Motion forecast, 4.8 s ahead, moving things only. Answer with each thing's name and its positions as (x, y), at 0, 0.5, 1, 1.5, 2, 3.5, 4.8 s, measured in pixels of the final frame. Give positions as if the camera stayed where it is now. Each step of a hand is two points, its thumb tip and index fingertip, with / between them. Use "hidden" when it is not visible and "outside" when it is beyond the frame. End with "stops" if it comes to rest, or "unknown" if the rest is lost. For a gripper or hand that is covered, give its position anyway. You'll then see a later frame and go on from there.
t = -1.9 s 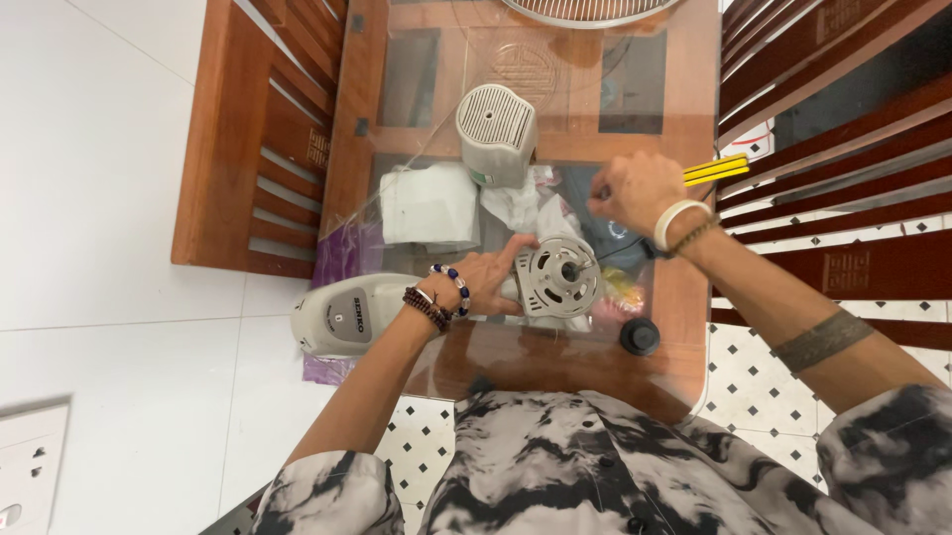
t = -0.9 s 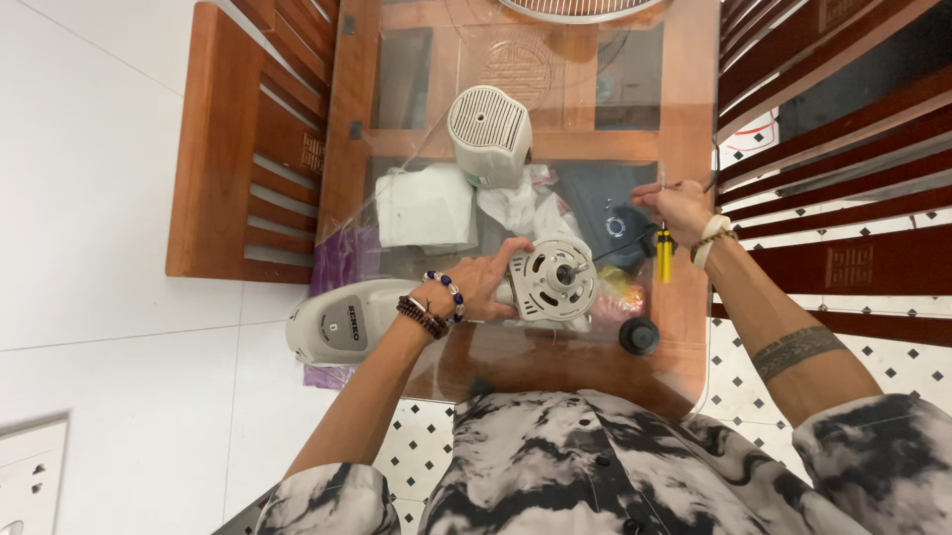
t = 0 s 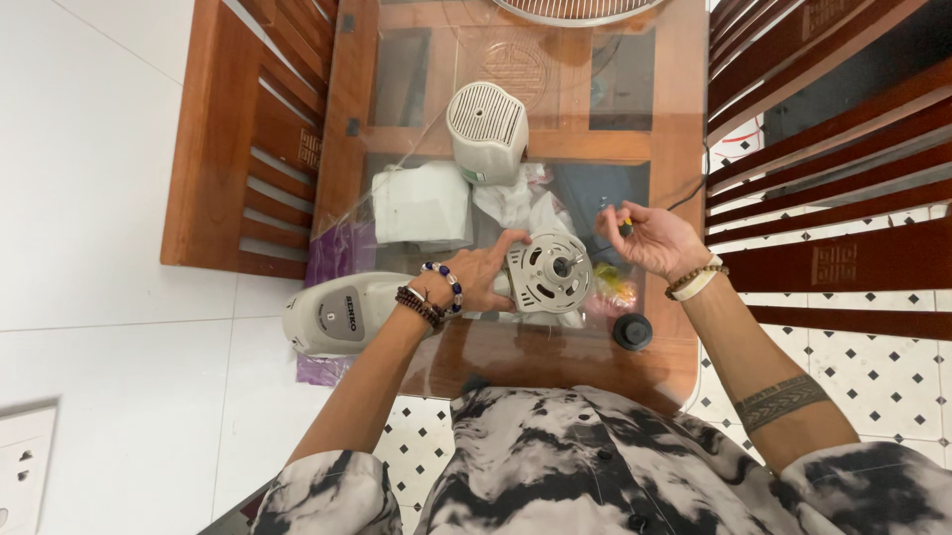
yellow and black screwdriver: (623, 223) (622, 214) (608, 240) (608, 217) (590, 226) (596, 218) (606, 235)
right hand: (616, 194)/(605, 203) (621, 224)/(616, 208) (611, 245)/(606, 231) (592, 221)/(636, 228) (577, 215)/(611, 202) (578, 202)/(627, 210) (597, 225)/(638, 232)

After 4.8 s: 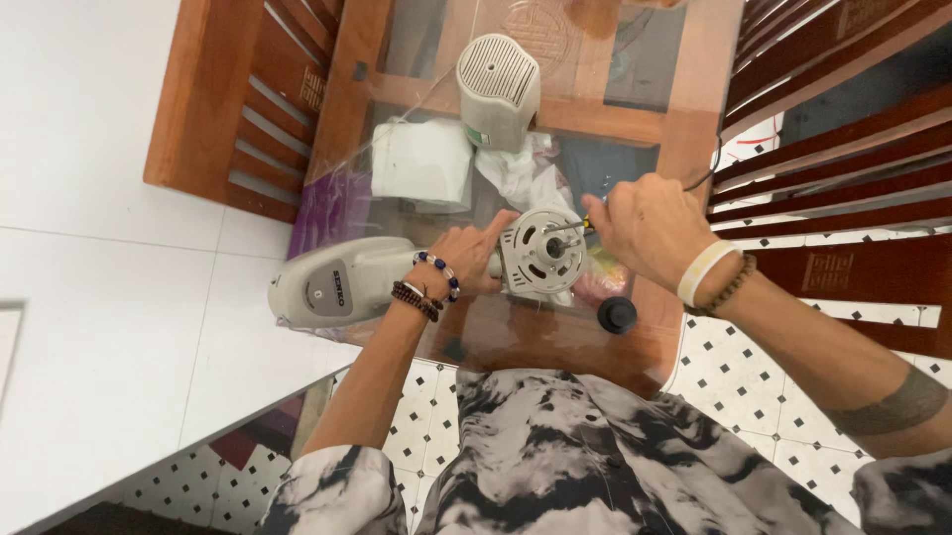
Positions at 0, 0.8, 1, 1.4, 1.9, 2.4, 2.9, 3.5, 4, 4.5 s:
yellow and black screwdriver: (592, 223) (578, 217) (587, 223) (596, 219) (583, 230) (595, 234) (579, 231) (658, 206) (652, 199) (654, 207)
right hand: (584, 212)/(625, 224) (565, 226)/(592, 204) (568, 227)/(600, 223) (590, 233)/(620, 208) (586, 226)/(606, 223) (582, 250)/(587, 223) (586, 215)/(593, 221) (581, 221)/(587, 218) (579, 222)/(578, 210) (570, 227)/(573, 209)

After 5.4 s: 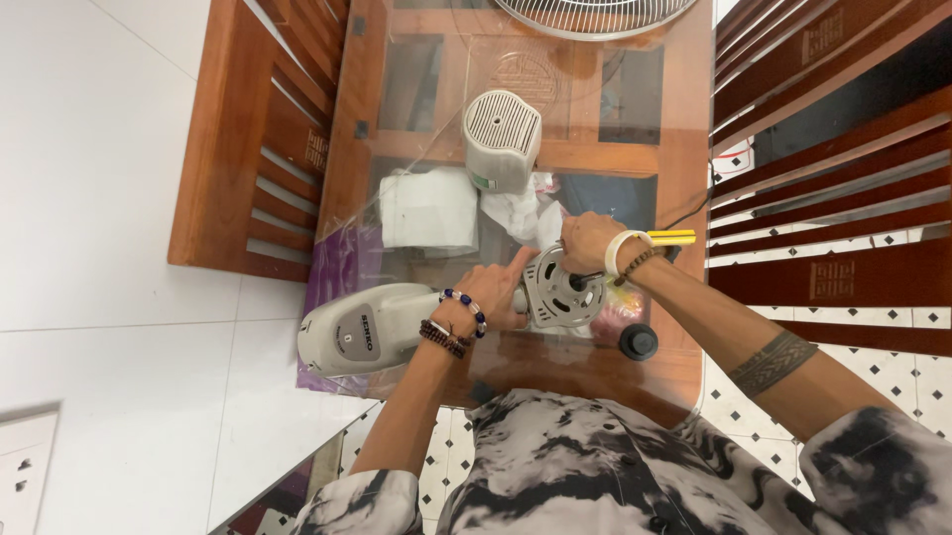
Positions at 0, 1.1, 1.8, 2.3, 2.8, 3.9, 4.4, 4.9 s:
yellow and black screwdriver: (657, 238) (656, 252) (663, 250) (645, 256) (646, 275) (606, 281) (623, 272) (616, 277)
round white slotted motor front cover: (565, 288) (561, 288) (561, 289) (559, 285) (555, 271) stops
right hand: (566, 261)/(576, 245) (634, 194)/(641, 184) (652, 238)/(644, 239) (662, 271)/(645, 247) (645, 284)/(641, 272) (600, 288)/(601, 264) (605, 283)/(620, 266) (602, 295)/(615, 269)

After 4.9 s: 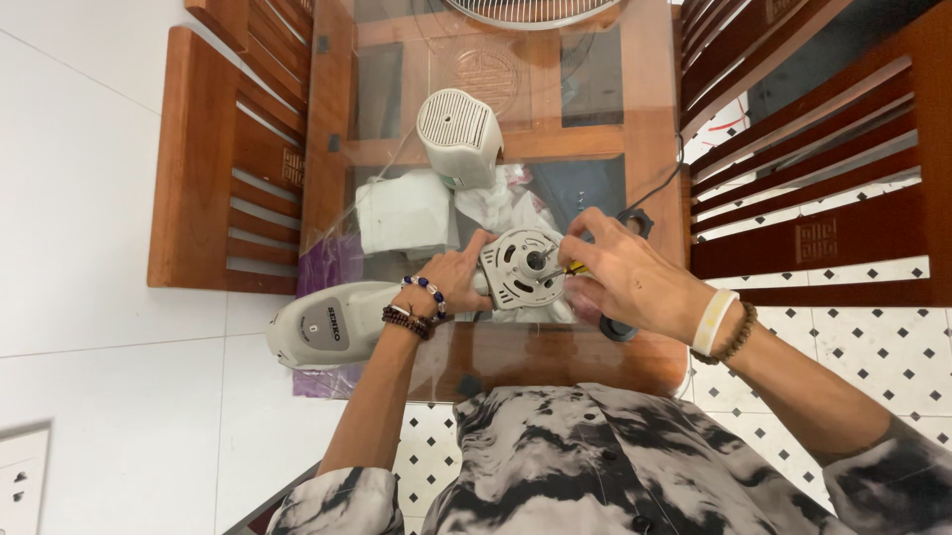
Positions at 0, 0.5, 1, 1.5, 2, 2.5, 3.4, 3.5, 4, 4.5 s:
left hand: (495, 306)/(492, 241) (494, 306)/(496, 239) (499, 305)/(497, 241) (499, 305)/(495, 241) (494, 304)/(498, 240) (517, 322)/(501, 240) (521, 286)/(499, 242) (520, 287)/(500, 243) (520, 319)/(499, 247) (523, 279)/(503, 247)
right hand: (563, 287)/(575, 260) (568, 272)/(582, 235) (580, 257)/(603, 237) (574, 263)/(589, 254) (577, 285)/(579, 258) (577, 282)/(582, 260) (566, 292)/(577, 261) (576, 285)/(599, 242) (576, 281)/(601, 257) (574, 298)/(578, 265)

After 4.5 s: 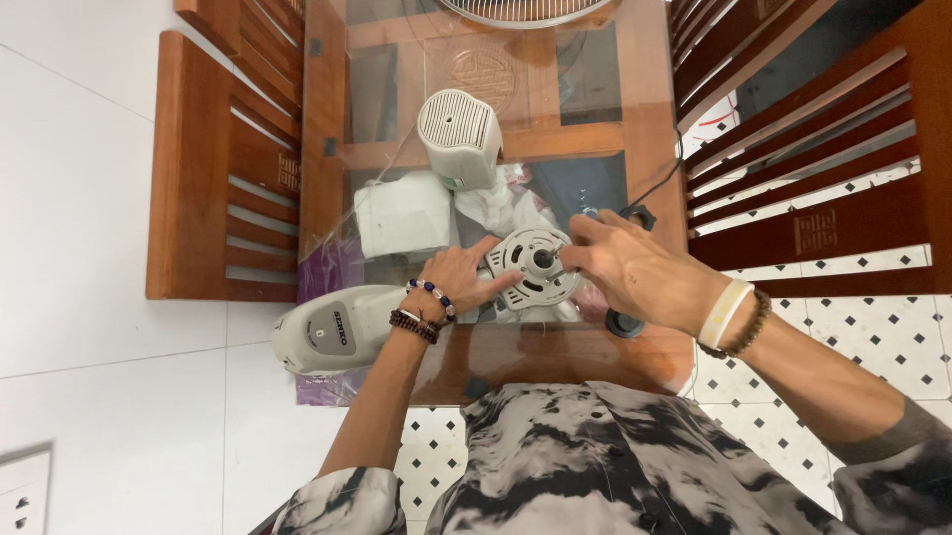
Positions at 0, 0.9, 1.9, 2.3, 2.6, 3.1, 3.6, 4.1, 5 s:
yellow and black screwdriver: (573, 266) (572, 268) (562, 280) (556, 270) (567, 281) (583, 213) (589, 235) (627, 227) (669, 277)
round white slotted motor front cover: (533, 267) (529, 265) (531, 259) (530, 263) (531, 263) (530, 256) (530, 256) (564, 226) (609, 263)
left hand: (521, 280)/(499, 248) (516, 277)/(495, 242) (518, 275)/(495, 241) (518, 278)/(497, 245) (519, 278)/(498, 244) (517, 278)/(494, 244) (518, 280)/(495, 250) (522, 297)/(491, 254) (496, 305)/(487, 265)
right hand: (572, 296)/(574, 262) (605, 273)/(594, 266) (543, 279)/(557, 276) (545, 278)/(556, 269) (560, 285)/(566, 267) (563, 206)/(583, 205) (562, 243)/(570, 251) (614, 225)/(611, 235) (637, 263)/(641, 264)

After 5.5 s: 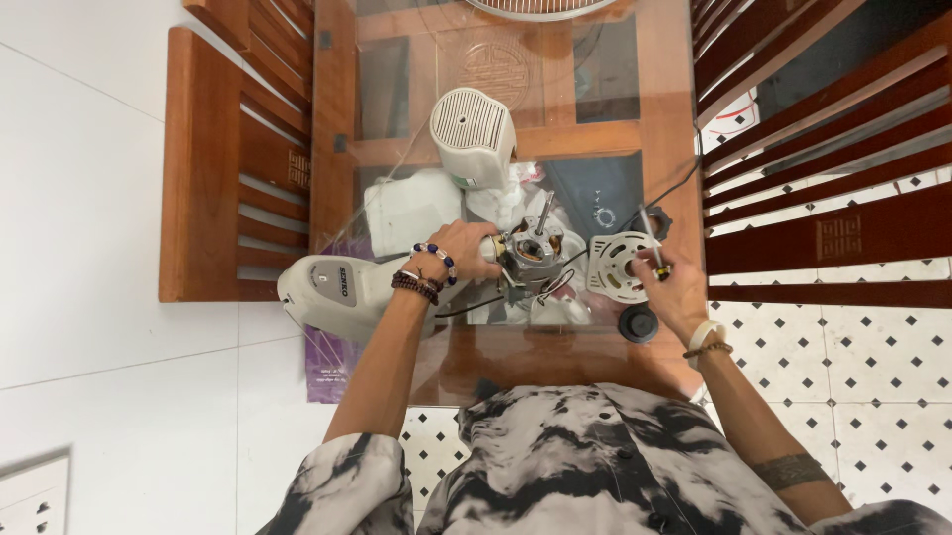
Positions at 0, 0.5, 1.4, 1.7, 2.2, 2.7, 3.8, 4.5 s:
yellow and black screwdriver: (657, 260) (595, 298) (607, 205) (632, 221) (591, 298) (573, 283) (591, 295) (584, 293)
beige fan body with motor: (381, 290) (384, 291) (465, 297) (463, 294) (469, 269) (492, 268) (496, 288) (494, 291)
left hand: (492, 274)/(492, 240) (497, 283)/(493, 240) (495, 254)/(482, 231) (458, 239)/(446, 223) (396, 212)/(425, 210) (405, 219)/(423, 214) (473, 227)/(498, 224) (476, 230)/(502, 223)
right hand: (634, 262)/(640, 254) (573, 251)/(564, 265) (580, 215)/(573, 171) (602, 228)/(605, 193) (568, 304)/(560, 271) (548, 301)/(537, 248) (556, 328)/(553, 256) (557, 315)/(551, 264)

